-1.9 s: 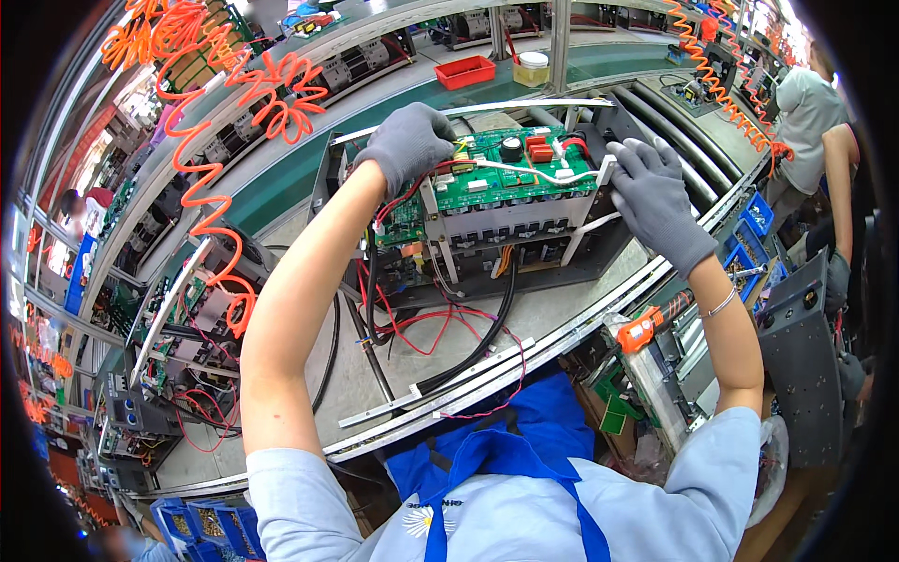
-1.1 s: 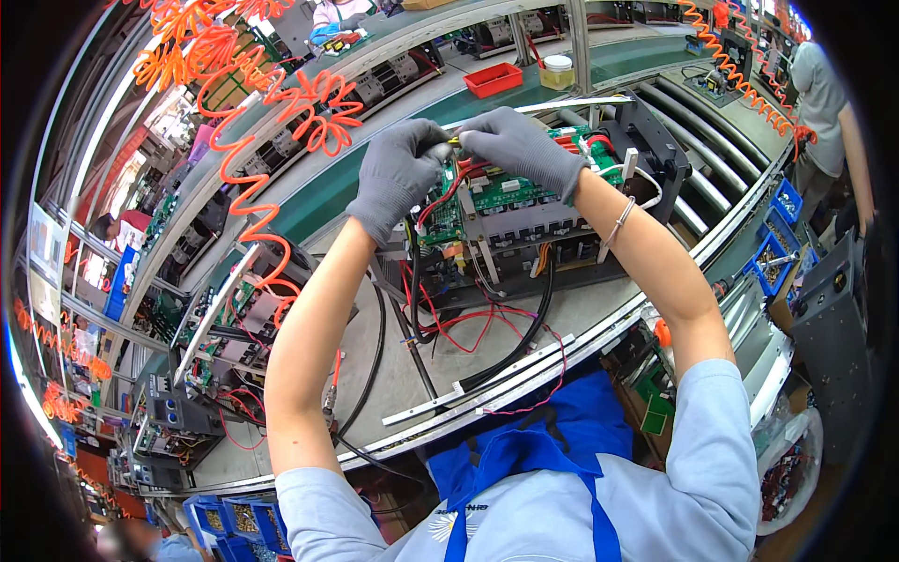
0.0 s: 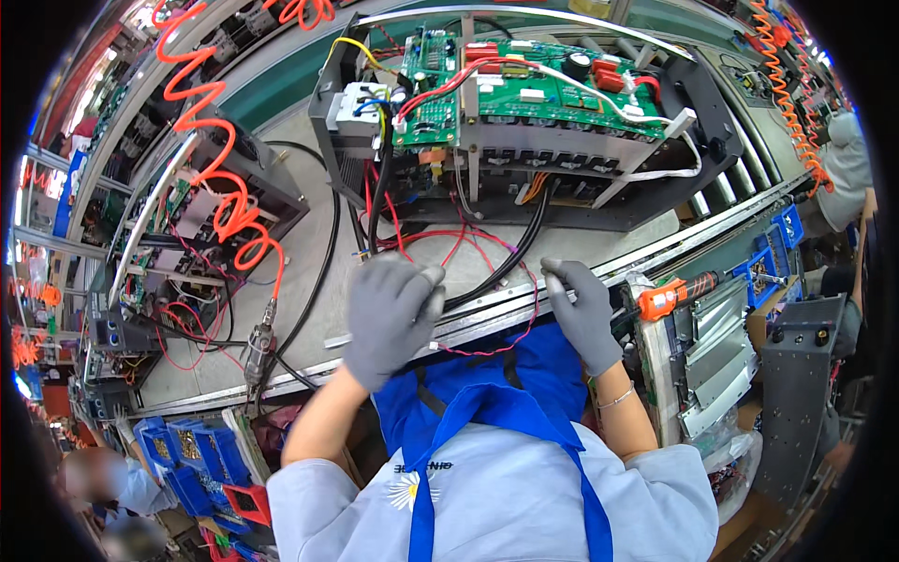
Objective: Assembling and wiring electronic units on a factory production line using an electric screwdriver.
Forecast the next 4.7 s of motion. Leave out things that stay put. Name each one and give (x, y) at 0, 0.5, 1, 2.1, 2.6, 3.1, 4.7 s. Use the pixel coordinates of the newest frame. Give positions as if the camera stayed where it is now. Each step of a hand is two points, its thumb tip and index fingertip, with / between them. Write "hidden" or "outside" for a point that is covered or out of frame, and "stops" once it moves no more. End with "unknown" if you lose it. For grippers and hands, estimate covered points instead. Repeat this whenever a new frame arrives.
thick black double cable with white connector: (511, 261) (510, 268) (560, 265) (561, 207) (575, 136) (573, 118) (582, 127)
left hand: (434, 293)/(434, 272) (448, 331)/(434, 318) (532, 347)/(527, 309) (531, 231)/(531, 164) (460, 77)/(468, 52) (459, 96)/(462, 81) (484, 125)/(474, 82)
right hand: (555, 277)/(551, 261) (460, 322)/(435, 283) (509, 355)/(510, 266) (520, 233)/(507, 194) (564, 63)/(543, 54) (511, 45)/(516, 35) (521, 62)/(516, 52)

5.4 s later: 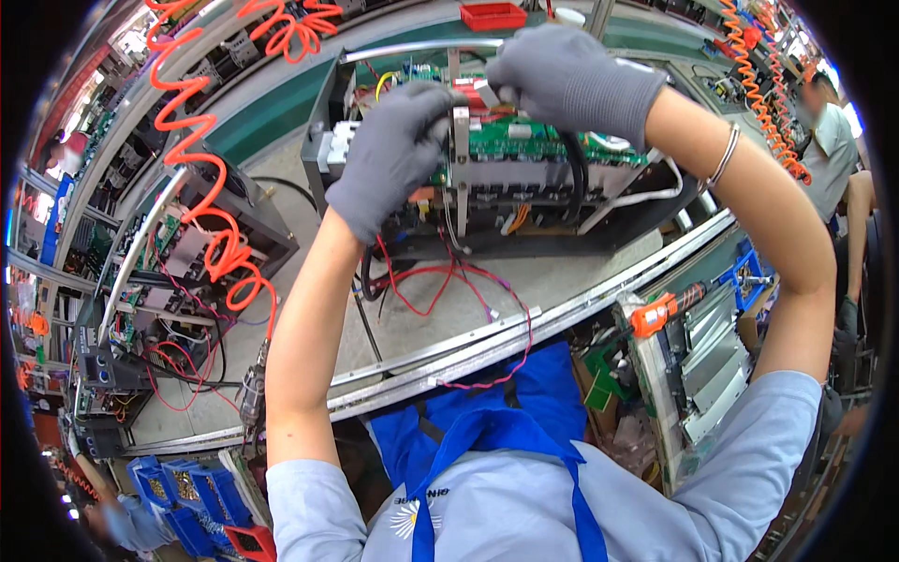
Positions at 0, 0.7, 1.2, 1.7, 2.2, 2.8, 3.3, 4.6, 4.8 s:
thick black double cable with white connector: (573, 146) (568, 148) (563, 142) (555, 141) (551, 166) (550, 140) (538, 134) stops
left hand: (440, 122)/(463, 98) (445, 137)/(458, 112) (457, 137)/(462, 93) (460, 138)/(458, 95) (476, 155)/(437, 92) (481, 173)/(475, 92) (483, 170)/(464, 120) (401, 283)/(402, 306) (499, 234)/(458, 135)
right hand: (518, 86)/(516, 84) (519, 101)/(525, 93) (511, 96)/(516, 84) (500, 101)/(504, 90) (482, 113)/(471, 101) (482, 103)/(505, 95) (484, 110)/(494, 102) (673, 146)/(681, 136) (671, 143)/(675, 146)

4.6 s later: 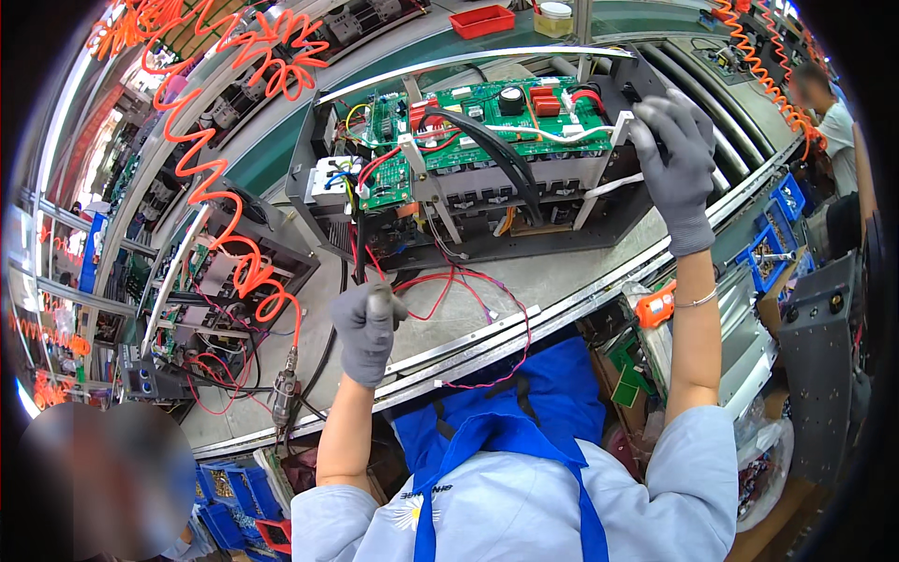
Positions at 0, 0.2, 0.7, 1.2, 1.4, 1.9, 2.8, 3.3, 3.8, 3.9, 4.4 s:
twisted red-black wire with white plug: (528, 334) (528, 334) (528, 334) (528, 334) (528, 334) (528, 334) (420, 324) (417, 355) (405, 301) (411, 296) (426, 270)
left hand: (381, 283)/(392, 305) (459, 233)/(405, 152) (474, 190)/(473, 110) (440, 324)/(454, 339) (447, 321)/(439, 307) (442, 247)/(450, 240) (384, 338)/(400, 318) (486, 340)/(493, 327) (423, 251)/(419, 240) (421, 237)/(433, 233) (448, 212)/(469, 215)
right hand: (641, 120)/(648, 109) (641, 118)/(647, 120) (645, 126)/(650, 134) (652, 118)/(651, 118) (651, 118)/(651, 121) (651, 119)/(651, 124) (501, 345)/(492, 345) (510, 333)/(509, 328) (479, 232)/(471, 224) (485, 228)/(474, 223) (482, 205)/(479, 208)

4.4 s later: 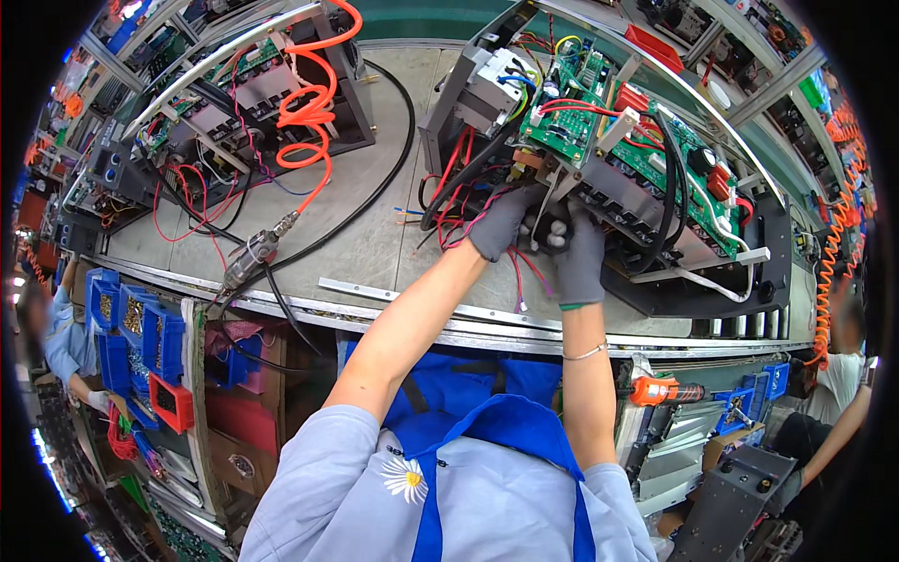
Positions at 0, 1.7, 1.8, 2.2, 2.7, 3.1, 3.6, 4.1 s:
twisted red-black wire with white plug: (475, 219) hidden hidden (641, 205) (689, 197) (691, 198) (694, 183) (691, 168)
thin black cable with white plug: hidden (485, 269) (485, 269) (485, 269) (511, 262) (521, 263) (544, 260) (494, 189)
left hand: (546, 188)/(562, 204) (474, 216)/(475, 220) (481, 212)/(483, 220) (487, 230)/(491, 237) (494, 233)/(489, 236) (520, 240)/(509, 249) (537, 239)/(528, 244) (455, 150)/(453, 179)
right hand: (575, 203)/(567, 202) (602, 96)/(600, 74) (617, 100)/(611, 74) (627, 119)/(627, 87) (729, 94)/(729, 73) (682, 86)/(686, 74) (671, 71)/(679, 74) (671, 63)/(682, 71)

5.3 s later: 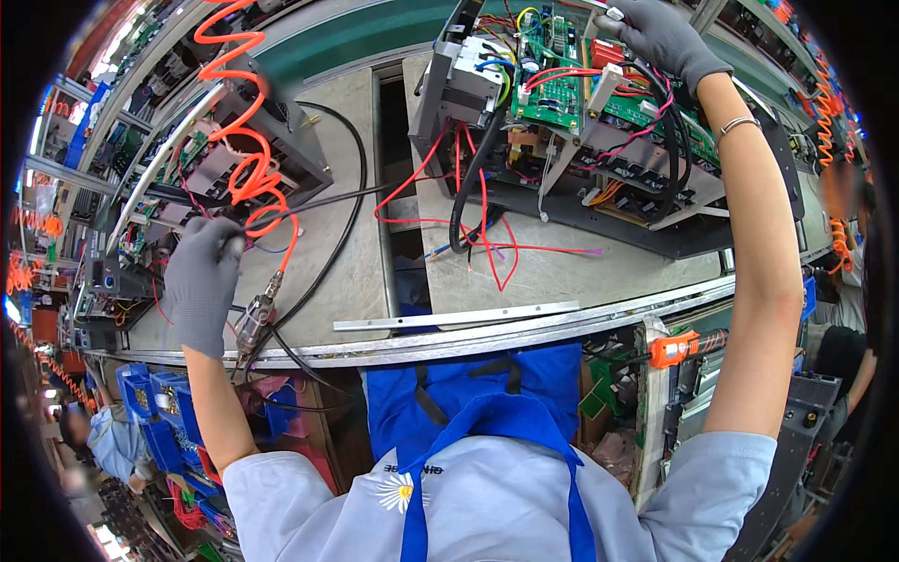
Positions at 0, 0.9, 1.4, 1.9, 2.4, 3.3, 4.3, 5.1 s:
twisted red-black wire with white plug: (643, 132) (647, 125) (645, 130) (643, 127) (644, 129) (647, 132) (587, 314) (686, 211)
thin black cable with white plug: (337, 198) (297, 168) (469, 202) (518, 223) (522, 215) hidden hidden hidden
left hand: (234, 243)/(233, 233) (201, 184)/(225, 153) (472, 202)/(481, 216) (515, 164)/(521, 160) (499, 248)/(501, 218) (525, 175)/(527, 168) (543, 251)/(545, 179) (612, 79)/(579, 45)
right hand: (601, 24)/(614, 22) (601, 19)/(617, 15) (600, 19)/(614, 16) (596, 23)/(617, 23) (609, 22)/(611, 16) (599, 20)/(613, 16) (545, 248)/(592, 240) (720, 117)/(719, 122)

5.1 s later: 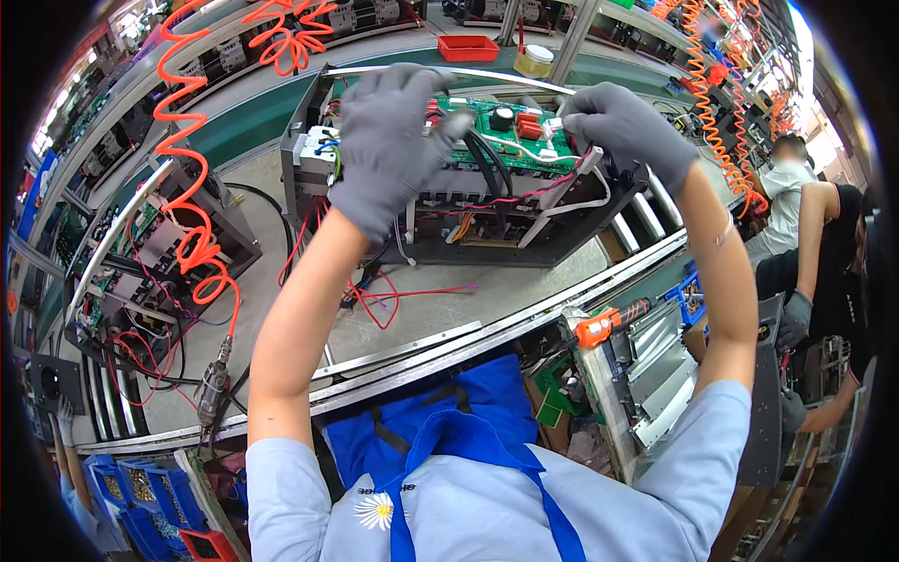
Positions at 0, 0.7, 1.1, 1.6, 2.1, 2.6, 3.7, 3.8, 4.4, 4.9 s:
open electronic unit with green circuit board: (471, 176) (471, 176) (471, 176) (471, 176) (455, 182) (464, 179) (448, 188) stops
twisted red-black wire with white plug: (538, 192) (524, 188) (517, 187) (521, 203) (513, 195) stops
flat silver metal bar with holes: (391, 353) (391, 353) (391, 353) (391, 353) (391, 353) (391, 353) (391, 353) (391, 353) (361, 398) (457, 264)
left hand: (467, 120)/(442, 101) (433, 125)/(409, 123) (434, 125)/(411, 126) (428, 123)/(409, 117) (308, 238)/(301, 209) (331, 232)/(318, 224) (298, 302)/(256, 286) (300, 345)/(268, 328) (337, 412)/(334, 401) (464, 300)/(459, 259)
right hand: (562, 120)/(566, 125) (562, 132)/(572, 135) (557, 131)/(578, 139) (546, 129)/(566, 127) (627, 172)/(636, 164) (634, 150)/(630, 146) (596, 210)/(618, 195) (546, 280)/(559, 262) (399, 400)/(389, 377) (428, 354)/(426, 318)

